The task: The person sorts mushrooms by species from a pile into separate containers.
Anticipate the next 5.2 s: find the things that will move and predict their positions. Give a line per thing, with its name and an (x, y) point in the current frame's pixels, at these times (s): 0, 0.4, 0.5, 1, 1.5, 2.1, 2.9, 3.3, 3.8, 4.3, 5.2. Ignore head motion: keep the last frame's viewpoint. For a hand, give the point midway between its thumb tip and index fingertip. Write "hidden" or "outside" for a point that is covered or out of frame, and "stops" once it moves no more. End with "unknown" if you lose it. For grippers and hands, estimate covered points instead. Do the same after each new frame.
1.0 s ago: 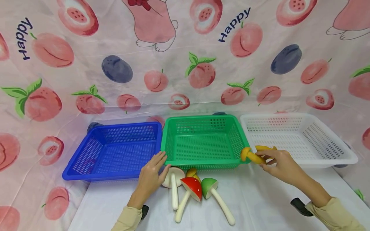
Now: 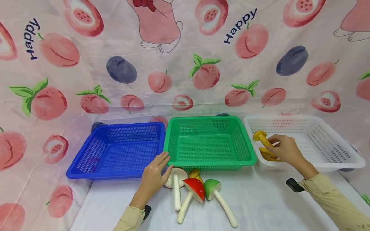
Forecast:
right hand: (267, 144) (266, 144) (265, 145) (263, 148) (265, 147) (264, 147) (246, 154) (235, 159) (222, 164) (206, 173) (200, 177)

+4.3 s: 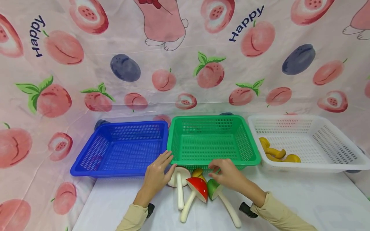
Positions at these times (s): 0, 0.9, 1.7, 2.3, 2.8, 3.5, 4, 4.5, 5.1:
yellow mushroom: (199, 174) (198, 175) (197, 176) (200, 174) (214, 166) (239, 155) (253, 148) (266, 144) (277, 141)
right hand: (210, 172) (203, 177) (203, 177) (201, 176) (216, 166) (242, 154) (255, 146) (267, 141) (279, 139)

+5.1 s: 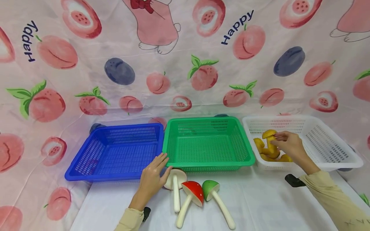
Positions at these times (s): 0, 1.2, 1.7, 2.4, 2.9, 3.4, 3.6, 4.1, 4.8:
green-capped mushroom: (218, 199) (218, 199) (218, 199) (218, 199) (218, 199) (218, 199) (218, 199) (219, 199) (211, 164)
left hand: (171, 162) (171, 162) (171, 163) (181, 185) (211, 211) (228, 217) (226, 215) (230, 212) (220, 175)
right hand: (272, 139) (274, 145) (268, 146) (245, 154) unknown

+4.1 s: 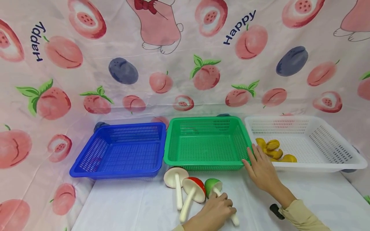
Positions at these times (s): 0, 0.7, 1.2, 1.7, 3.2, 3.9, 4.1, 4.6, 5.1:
green-capped mushroom: (220, 197) (212, 162) (189, 144) (188, 144) (189, 151) stops
left hand: (232, 211) (221, 173) (197, 152) (198, 150) (193, 155) (176, 175) (175, 179) (181, 190) (179, 195)

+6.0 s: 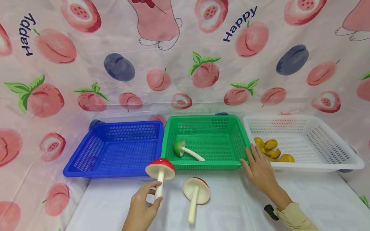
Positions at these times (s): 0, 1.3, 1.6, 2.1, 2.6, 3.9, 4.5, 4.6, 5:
red-capped mushroom: (160, 176) (144, 142) (145, 142) (145, 145) (146, 148) stops
left hand: (163, 190) (147, 150) (148, 149) (148, 150) (150, 153) (173, 173) (190, 190) (193, 193) (197, 205)

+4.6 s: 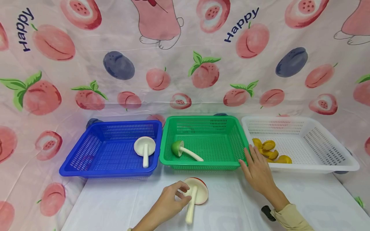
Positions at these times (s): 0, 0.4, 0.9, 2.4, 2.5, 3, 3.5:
red-capped mushroom: (193, 196) (194, 199) (188, 195) (145, 153) (142, 151) (133, 145) hidden
left hand: (192, 194) (195, 205) (188, 202) (146, 159) (144, 157) (135, 149) unknown

